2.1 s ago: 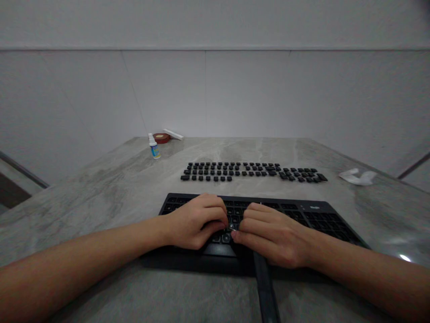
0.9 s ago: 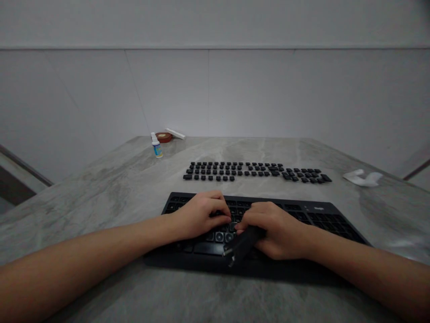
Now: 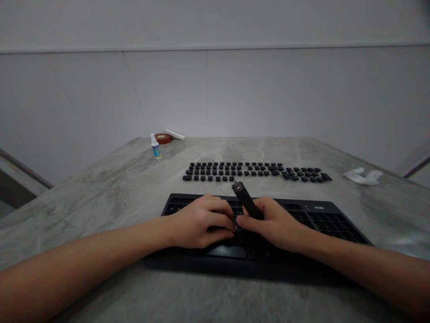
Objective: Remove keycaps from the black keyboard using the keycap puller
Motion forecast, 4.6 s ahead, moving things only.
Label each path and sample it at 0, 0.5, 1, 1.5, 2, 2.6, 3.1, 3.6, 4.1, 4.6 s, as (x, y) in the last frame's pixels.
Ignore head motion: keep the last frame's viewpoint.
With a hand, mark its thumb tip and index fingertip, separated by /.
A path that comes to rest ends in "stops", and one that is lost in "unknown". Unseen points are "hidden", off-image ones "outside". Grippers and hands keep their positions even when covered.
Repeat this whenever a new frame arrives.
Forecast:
black keycap puller: (251, 207) (250, 213) (249, 216) (259, 215) (271, 235) (262, 225) (255, 229) (258, 241) (264, 273) (261, 273)
black keycap: hidden hidden hidden hidden hidden (235, 210) (238, 213) (233, 210) (244, 177) (240, 177)
left hand: (232, 233)/(235, 233) (237, 232)/(239, 234) (237, 231)/(243, 232) (239, 234)/(245, 232) (230, 220)/(240, 211) (228, 214)/(232, 215) (230, 220)/(235, 221) (229, 212)/(229, 215) (242, 179)/(251, 165) (238, 179)/(244, 169)
right hand: (237, 221)/(251, 229) (242, 226)/(259, 232) (245, 227)/(259, 234) (249, 223)/(268, 231) (249, 220)/(272, 235) (249, 215)/(242, 216) (243, 219)/(237, 209) (246, 223)/(239, 220) (245, 244)/(244, 247) (243, 246)/(247, 249)

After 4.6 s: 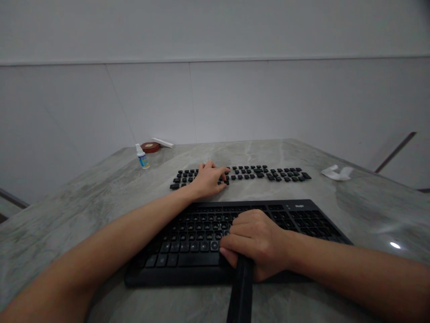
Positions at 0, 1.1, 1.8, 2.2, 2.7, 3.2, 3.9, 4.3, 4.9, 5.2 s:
black keycap puller: (243, 278) (244, 279) (251, 277) (250, 277) (249, 278) (249, 277) (249, 278) (250, 277) (275, 261) (274, 274)
left hand: (224, 184)/(230, 173) (224, 185)/(230, 175) (220, 181)/(228, 177) (227, 185)/(226, 184) (222, 184)/(230, 181) (226, 186)/(232, 182) (225, 185)/(231, 180) (221, 181)/(231, 176) (226, 222)/(230, 228) (223, 236)/(226, 239)
right hand: (225, 252)/(231, 255) (225, 249)/(231, 256) (228, 249)/(231, 253) (228, 249)/(231, 254) (229, 249)/(232, 254) (229, 249)/(232, 254) (228, 249)/(233, 254) (230, 248)/(231, 252) (246, 246)/(235, 244) (246, 260)/(238, 259)

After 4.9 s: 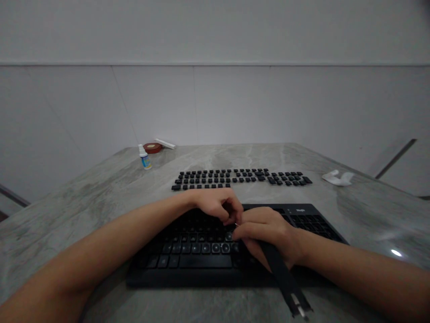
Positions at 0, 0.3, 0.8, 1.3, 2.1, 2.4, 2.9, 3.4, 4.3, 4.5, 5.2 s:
black keycap puller: (277, 265) (276, 277) (251, 265) (248, 269) (247, 281) (248, 274) (244, 264) (240, 257) (238, 244) (238, 227) (238, 227)
left hand: (227, 224)/(232, 231) (225, 238)/(228, 241) (221, 240)/(219, 239) (221, 239)/(220, 234) (221, 242)/(219, 235) (222, 245)/(219, 235) (223, 236)/(220, 230) (221, 230)/(219, 228) (222, 231)/(226, 233) (221, 225)/(224, 231) (218, 222)/(229, 233)
right hand: (248, 248)/(237, 247) (248, 263)/(239, 261) (239, 240)/(234, 239) (247, 252)/(245, 252) (251, 257)/(249, 255) (253, 255)/(245, 252) (250, 251)/(238, 249) (248, 248)/(235, 246) (247, 246)/(236, 239) (242, 237)/(236, 232) (239, 234)/(233, 243)

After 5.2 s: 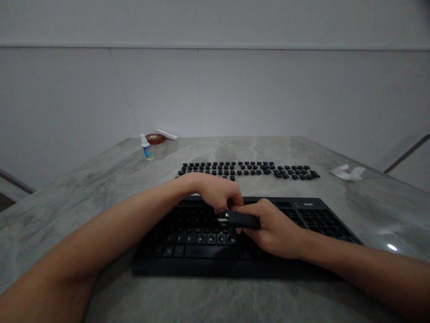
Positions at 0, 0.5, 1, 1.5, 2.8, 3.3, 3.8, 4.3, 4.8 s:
black keycap puller: (244, 220) (249, 208) (250, 207) (262, 191) (269, 278) (278, 157) (256, 183) (254, 189) (251, 193)
black keycap: hidden hidden hidden (244, 209) hidden (243, 174) (243, 173) (242, 176) (240, 179)
left hand: (224, 214)/(235, 225) (232, 225)/(236, 229) (236, 228)/(237, 230) (245, 220)/(237, 223) (245, 190)/(252, 192) (246, 180)/(244, 176) (245, 178)/(241, 174) (244, 180)/(242, 176) (246, 187)/(247, 181)
right hand: (245, 226)/(239, 235) (243, 221)/(240, 230) (243, 222)/(240, 230) (252, 210)/(249, 216) (256, 264)/(253, 261) (267, 160)/(258, 156) (249, 177)/(248, 171) (248, 180)/(246, 175) (250, 183)/(242, 178)

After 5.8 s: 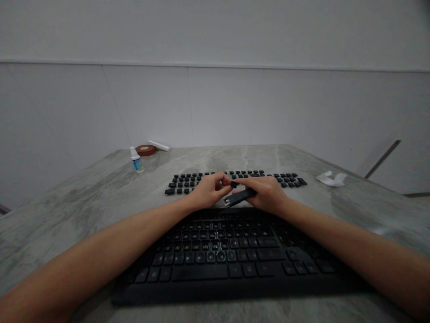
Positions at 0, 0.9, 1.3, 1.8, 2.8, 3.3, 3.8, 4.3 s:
left hand: (233, 189)/(230, 189) (213, 177)/(219, 171) (213, 177)/(218, 172) (213, 177)/(219, 175) stops
right hand: (238, 191)/(233, 182) (239, 193)/(233, 188) (250, 199)/(233, 194) (246, 201)/(231, 196) (247, 201)/(229, 192) stops

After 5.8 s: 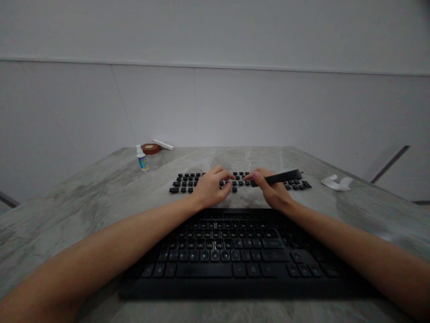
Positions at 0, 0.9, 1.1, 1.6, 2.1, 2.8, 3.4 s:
black keycap puller: (275, 179) (275, 271) (275, 276) (275, 281) (272, 281) (265, 272) (272, 279)
left hand: (230, 183)/(234, 181) (229, 246)/(230, 244) (224, 248)/(230, 245) (223, 248)/(231, 244) (223, 249)/(232, 244) (231, 242)/(233, 242) (231, 238)/(232, 241)
right hand: (253, 173)/(247, 185) (246, 247)/(251, 250) (246, 246)/(258, 252) (248, 248)/(252, 253) (251, 248)/(252, 252) (253, 249)/(247, 252) (250, 252)/(256, 258)

